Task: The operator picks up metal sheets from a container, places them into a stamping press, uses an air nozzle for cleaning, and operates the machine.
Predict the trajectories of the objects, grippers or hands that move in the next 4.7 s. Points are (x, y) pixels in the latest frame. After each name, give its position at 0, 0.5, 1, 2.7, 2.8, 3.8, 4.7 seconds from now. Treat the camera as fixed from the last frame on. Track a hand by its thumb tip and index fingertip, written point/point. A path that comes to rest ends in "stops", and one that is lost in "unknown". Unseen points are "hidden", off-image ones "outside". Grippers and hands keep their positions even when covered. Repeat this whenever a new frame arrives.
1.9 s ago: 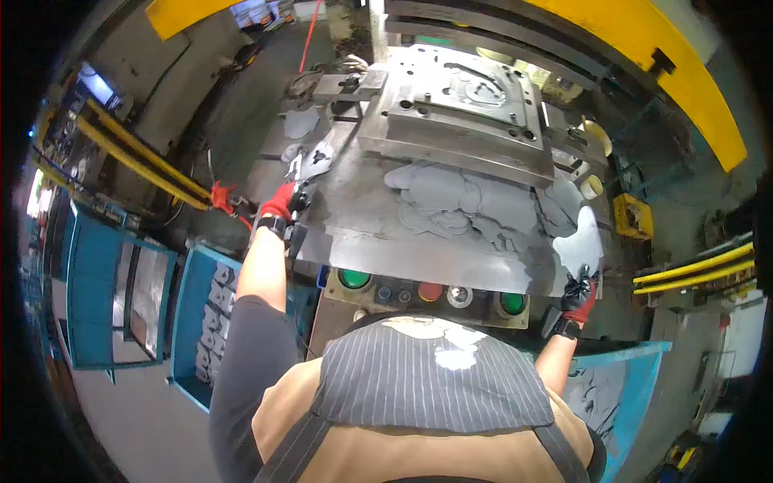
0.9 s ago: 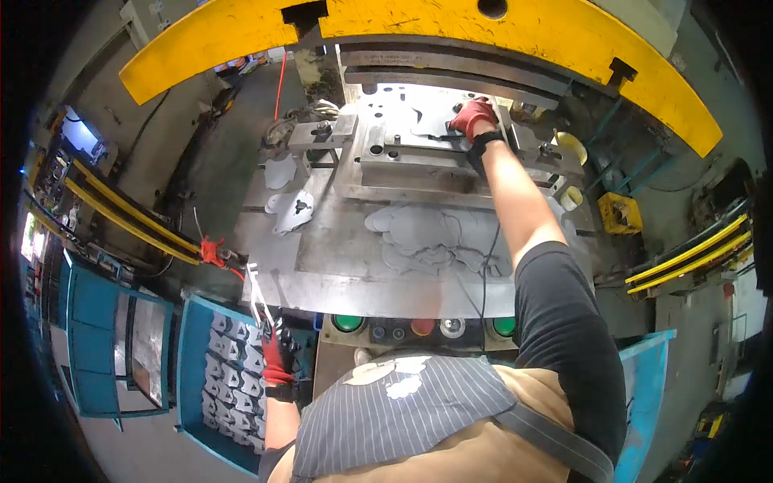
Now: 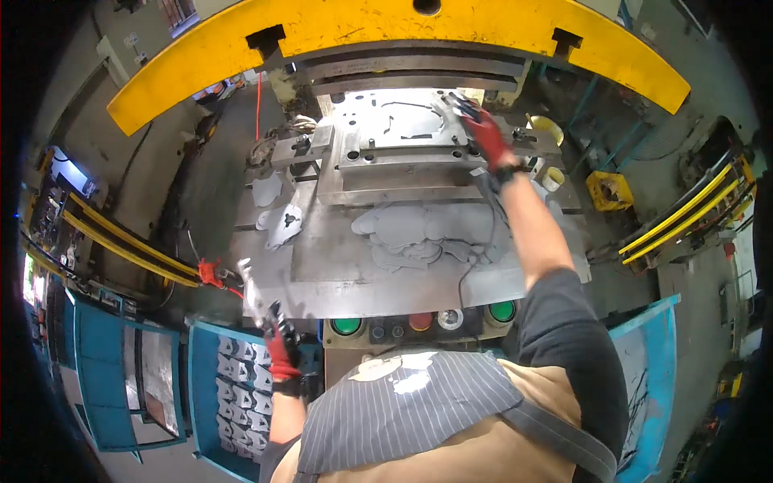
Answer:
metal tongs: (252, 292) hidden hidden hidden hidden (386, 136) (270, 244)
flat shaped metal sheet: (411, 120) (411, 120) (411, 120) (411, 120) (411, 120) (411, 120) (276, 224)
flat shaped metal sheet: hidden hidden hidden (564, 256) (566, 258) (528, 245) (521, 248)
left hand: (279, 328)/(275, 318) (307, 343)/(313, 341) (334, 332)/(332, 318) (297, 352)/(290, 344) (297, 350)/(289, 342) (392, 152)/(388, 151) (283, 268)/(284, 267)
right hand: (459, 122)/(458, 104) (516, 317)/(516, 305) (505, 309)/(506, 299) (552, 268)/(570, 269) (555, 268)/(575, 275) (534, 261)/(534, 262) (541, 260)/(539, 264)

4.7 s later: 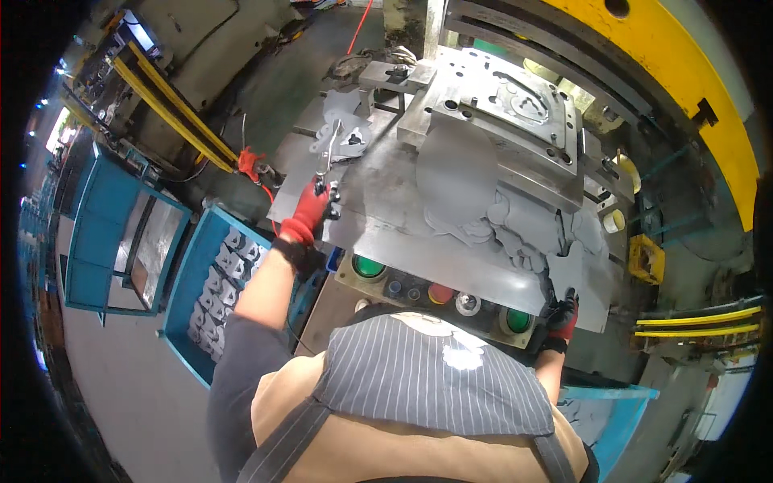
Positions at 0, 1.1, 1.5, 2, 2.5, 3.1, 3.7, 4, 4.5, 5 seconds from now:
metal tongs: (329, 155) (342, 147) (317, 182) (255, 239) (272, 206) hidden hidden hidden hidden (242, 240)
flat shaped metal sheet: (564, 272) (568, 273) (562, 161) (512, 93) (522, 102) stops
flat shaped metal sheet: hidden hidden hidden hidden hidden hidden hidden (584, 230) (583, 238) (579, 279)
left hand: (332, 183)/(333, 183) (338, 152)/(350, 153) (333, 210)/(337, 211) (271, 268)/(270, 265) (288, 235)/(294, 232) (339, 272)/(339, 260) (344, 268)/(351, 252) (356, 260)/(355, 249) (289, 269)/(284, 261) (274, 261)/(267, 250)
right hand: (573, 292)/(569, 295) (572, 299)/(573, 297) (580, 195)/(585, 178) (524, 97)/(539, 91) (573, 116)/(579, 107) (529, 327)/(528, 318) (513, 324)/(517, 316) (513, 319)/(513, 316) (584, 268)/(596, 263) (566, 294)/(583, 285)

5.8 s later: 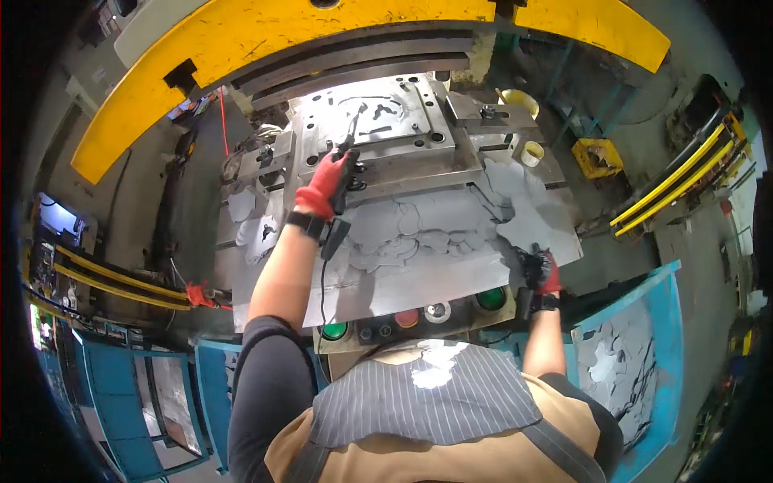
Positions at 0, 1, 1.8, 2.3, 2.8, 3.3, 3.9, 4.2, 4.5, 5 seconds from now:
metal tongs: (351, 129) (253, 246) (251, 273) (244, 321) (225, 332) hidden hidden hidden hidden (249, 355)
flat shaped metal sheet: (374, 114) (256, 229) (266, 234) stops
flat shaped metal sheet: (527, 229) (525, 230) (419, 124) (368, 113) stops
flat shaped metal sheet: hidden hidden hidden hidden hidden hidden hidden hidden (509, 182) (520, 196)
left hand: (352, 154)/(354, 154) (264, 267)/(262, 266) (269, 295)/(276, 286) (268, 340)/(272, 330) (256, 347)/(260, 342) (306, 326)/(315, 326) (319, 316)/(324, 317) (326, 333)/(324, 320) (305, 351)/(302, 343) (262, 357)/(266, 353)
right hand: (540, 249)/(526, 245) (536, 245)/(518, 247) (457, 144)/(449, 134) (386, 111)/(405, 85) (498, 149)/(494, 136) (508, 302)/(504, 289) (500, 294)/(500, 289) (501, 295)/(502, 290) (540, 273)/(542, 271) (505, 211)/(514, 197)

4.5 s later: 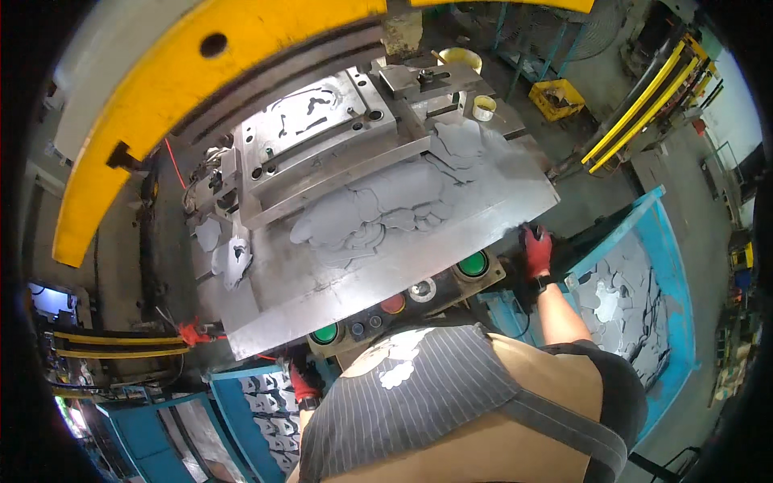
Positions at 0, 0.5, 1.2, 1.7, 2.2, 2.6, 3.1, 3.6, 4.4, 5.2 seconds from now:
metal tongs: hidden (255, 378) (237, 239) (288, 125) (217, 273) (238, 266) (246, 265) (240, 276) (260, 288) (265, 281)
flat shaped metal sheet: (304, 111) (304, 111) (304, 111) (313, 105) (213, 237) (233, 254) stops
flat shaped metal sheet: (465, 142) (480, 154) (533, 211) (492, 199) (489, 198) (493, 199) (495, 194) (441, 157) (321, 92) (306, 111)
left hand: (307, 360)/(302, 352) (268, 377)/(271, 372) (263, 279)/(261, 261) (302, 144)/(300, 151) (234, 292)/(234, 284) (251, 275)/(254, 272) (259, 267)/(268, 268) (266, 290)/(267, 282) (286, 305)/(288, 298) (293, 292)/(292, 291)
right hand: (519, 227)/(521, 224) (468, 173)/(474, 156) (540, 231)/(541, 220) (512, 212)/(501, 202) (515, 218)/(512, 217) (514, 213)/(516, 201) (510, 221)/(509, 223) (462, 201)/(456, 187) (335, 81)/(341, 77) (331, 95)/(330, 79)

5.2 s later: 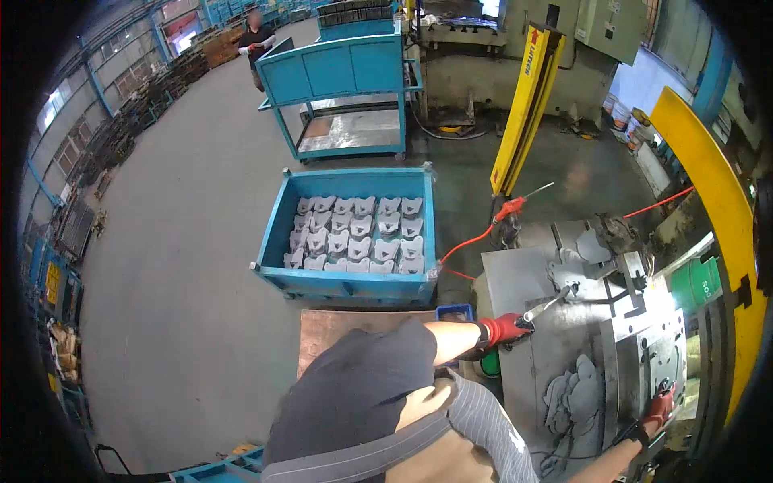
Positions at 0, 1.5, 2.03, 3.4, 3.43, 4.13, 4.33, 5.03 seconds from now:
metal tongs: (546, 305) hidden hidden (432, 250) (434, 249) (586, 279) (618, 326) (600, 391)
left hand: (530, 333)/(528, 328) (469, 341)/(476, 334) (463, 340)/(477, 340) (442, 274)/(442, 272) (439, 273)/(439, 271) (546, 319)/(553, 311) (569, 357)/(570, 351) (561, 399)/(553, 399)
right hand: (666, 384)/(676, 380) outside outside outside outside outside outside outside

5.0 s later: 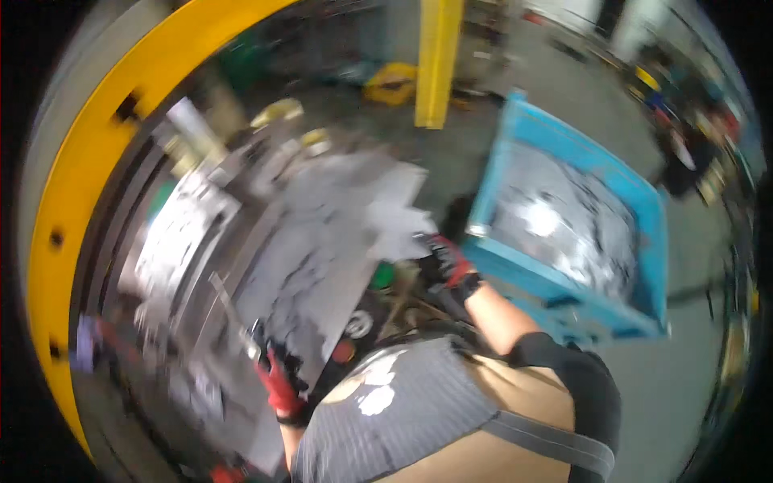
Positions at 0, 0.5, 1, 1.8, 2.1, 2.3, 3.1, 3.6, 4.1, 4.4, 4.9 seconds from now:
metal tongs: (234, 316) (167, 268) (152, 302) (218, 403) (218, 443) (231, 427) (253, 435) (267, 482) hidden hidden hidden
flat shaped metal sheet: (179, 232) (179, 232) (142, 270) (210, 380) (211, 398) stops
flat shaped metal sheet: (399, 229) (383, 217) (386, 220) (393, 214) (337, 195) (224, 235) (179, 237) (177, 243) (177, 243) (177, 243) hidden
left hand: (270, 349)/(279, 346) (179, 283)/(184, 277) (170, 317)/(175, 311) (235, 409)/(243, 401) (236, 443)/(234, 430) (259, 428)/(262, 425) (285, 439)/(283, 433) (290, 473)/(289, 466) (327, 424)/(320, 418) (314, 411)/(313, 409) (316, 414)/(313, 408)
right hand: (423, 244)/(415, 236) (403, 223)/(396, 219) (401, 224)/(394, 221) (415, 219)/(411, 221) (381, 191)/(373, 177) (255, 209)/(243, 200) (186, 226)/(181, 209) (305, 168)/(298, 166) (400, 262)/(395, 263) (391, 267)/(391, 264) (393, 267)/(393, 266)

